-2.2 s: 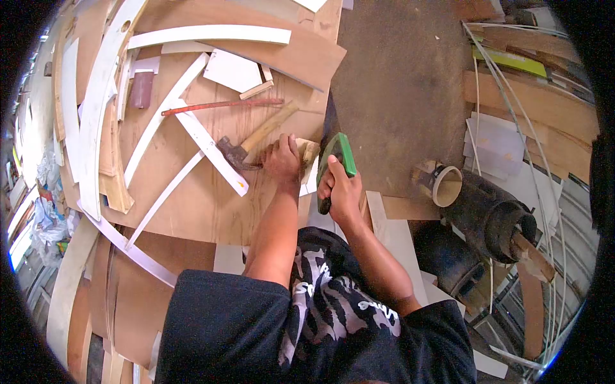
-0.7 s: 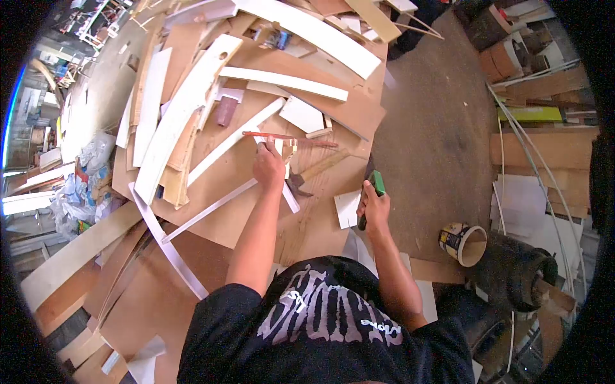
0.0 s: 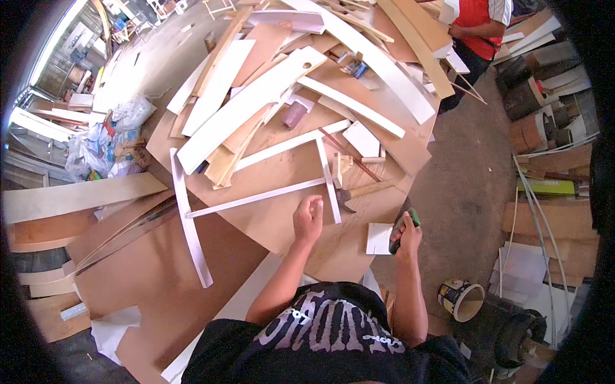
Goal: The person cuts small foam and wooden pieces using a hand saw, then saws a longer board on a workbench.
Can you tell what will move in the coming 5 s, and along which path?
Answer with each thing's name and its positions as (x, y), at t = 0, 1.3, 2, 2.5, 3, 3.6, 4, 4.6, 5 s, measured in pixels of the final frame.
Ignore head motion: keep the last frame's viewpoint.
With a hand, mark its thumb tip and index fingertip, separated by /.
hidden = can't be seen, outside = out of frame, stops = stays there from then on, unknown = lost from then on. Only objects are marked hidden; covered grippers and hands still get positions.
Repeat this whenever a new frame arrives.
green-handled hand saw: (406, 221) (401, 226) (408, 230) (409, 231) (410, 231) (414, 232) (411, 247) (406, 251) (404, 244)
long white board with round hole: (242, 106) (250, 115) (339, 214) (360, 223) (366, 226) (369, 223) (369, 227) (369, 224) (370, 219)
left hand: (320, 201)/(318, 198) (245, 145)/(228, 114) (331, 267)/(313, 236) (357, 266)/(345, 242) (369, 261)/(357, 239) (390, 228)/(393, 210) (392, 227)/(392, 208) (395, 235)/(396, 209) (396, 233)/(398, 207)
right hand: (406, 211)/(407, 225) (400, 218)/(399, 233) (405, 223)/(404, 229) (405, 224)/(407, 233) (408, 227)/(409, 238) (412, 232)/(412, 243) (392, 250)/(401, 248) (388, 252)/(394, 257) (385, 247)/(393, 250)

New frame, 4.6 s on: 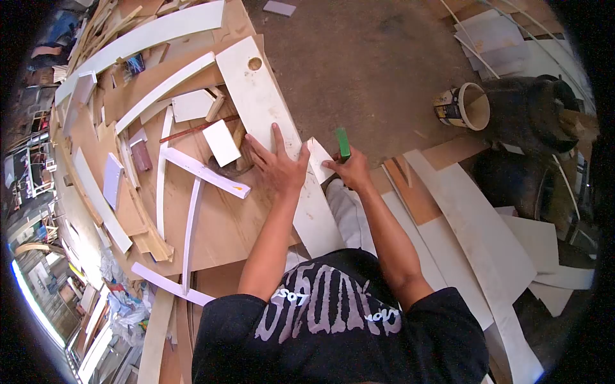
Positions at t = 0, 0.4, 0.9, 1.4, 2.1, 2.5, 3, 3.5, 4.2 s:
green-handled hand saw: (342, 142) (334, 137) (356, 142) (370, 144) (374, 141) (350, 129) (346, 132) (342, 129) (339, 126)
long white board with round hole: (283, 154) (281, 149) (314, 160) (303, 153) (272, 140) (261, 145) (279, 136) (277, 130) (272, 119)
small white square sheet with cut slit: (319, 160) (316, 161) (344, 165) (340, 156) (334, 159) (315, 152) stops
left hand: (306, 146)/(276, 125) (304, 144)/(275, 122) (339, 170)/(317, 139) (328, 164)/(300, 135) (291, 140)/(260, 118) (281, 138)/(244, 123) (298, 136)/(265, 115) (286, 117)/(261, 100) (284, 119)/(261, 99)
right hand: (323, 164)/(337, 158) (317, 161)/(330, 152) (342, 164)/(351, 165) (349, 158)/(364, 161) (350, 160)/(360, 164) (328, 148)/(342, 148) (326, 149)/(339, 149) (319, 147)/(333, 146) (317, 147)/(332, 149)

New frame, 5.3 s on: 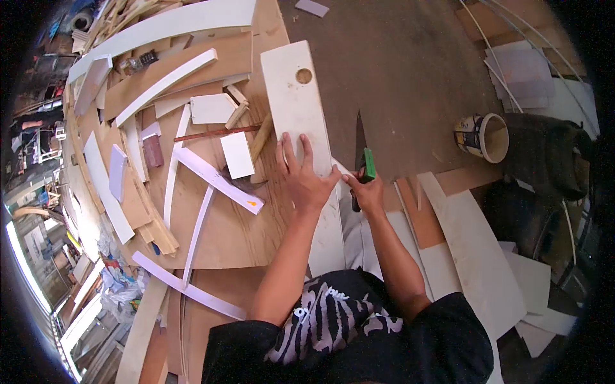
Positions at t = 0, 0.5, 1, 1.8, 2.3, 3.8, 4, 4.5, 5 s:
green-handled hand saw: (364, 157) (363, 162) (365, 162) (366, 161) (371, 147) (340, 132) stops
long white board with round hole: (307, 158) (307, 164) (304, 162) (302, 151) (301, 151) (298, 142) stops
small white square sheet with cut slit: (339, 173) (336, 182) (335, 183) (334, 181) (332, 187) stops
left hand: (332, 167)/(302, 136) (327, 161)/(303, 131) (324, 157)/(301, 133) (313, 139)/(285, 126) (306, 141)/(281, 126) (305, 139)/(282, 122) stops
right hand: (344, 176)/(358, 177) (342, 178)/(352, 181) (341, 178)/(354, 180) (342, 178)/(353, 181) (383, 167)/(380, 182) (347, 142)/(343, 164) (343, 144)/(340, 164) (333, 140)/(332, 160) (330, 141)/(332, 160)

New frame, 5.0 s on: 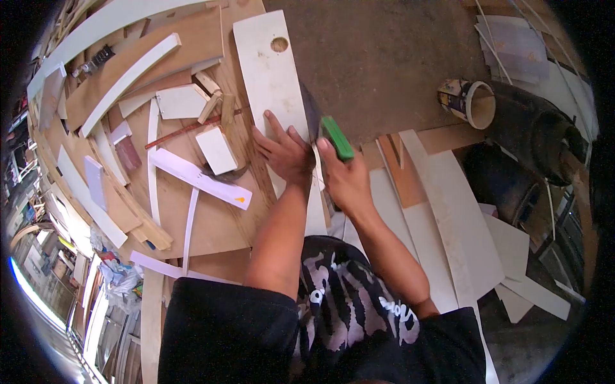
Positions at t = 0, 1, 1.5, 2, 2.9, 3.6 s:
green-handled hand saw: (327, 130) (323, 154) (322, 142) (324, 130) (324, 140) (316, 162)
long white board with round hole: (283, 128) (279, 133) (277, 126) (277, 121) (279, 135) (266, 169)
left hand: (289, 127)/(266, 111) (284, 126)/(258, 111) (283, 129)/(261, 111) (285, 126)/(261, 107) (304, 120)/(256, 105) (291, 158)/(264, 139)
right hand: (321, 142)/(322, 158) (310, 167)/(319, 180) (314, 158)/(321, 176) (320, 145)/(323, 165) (317, 159)/(323, 173) (314, 175)/(326, 185)

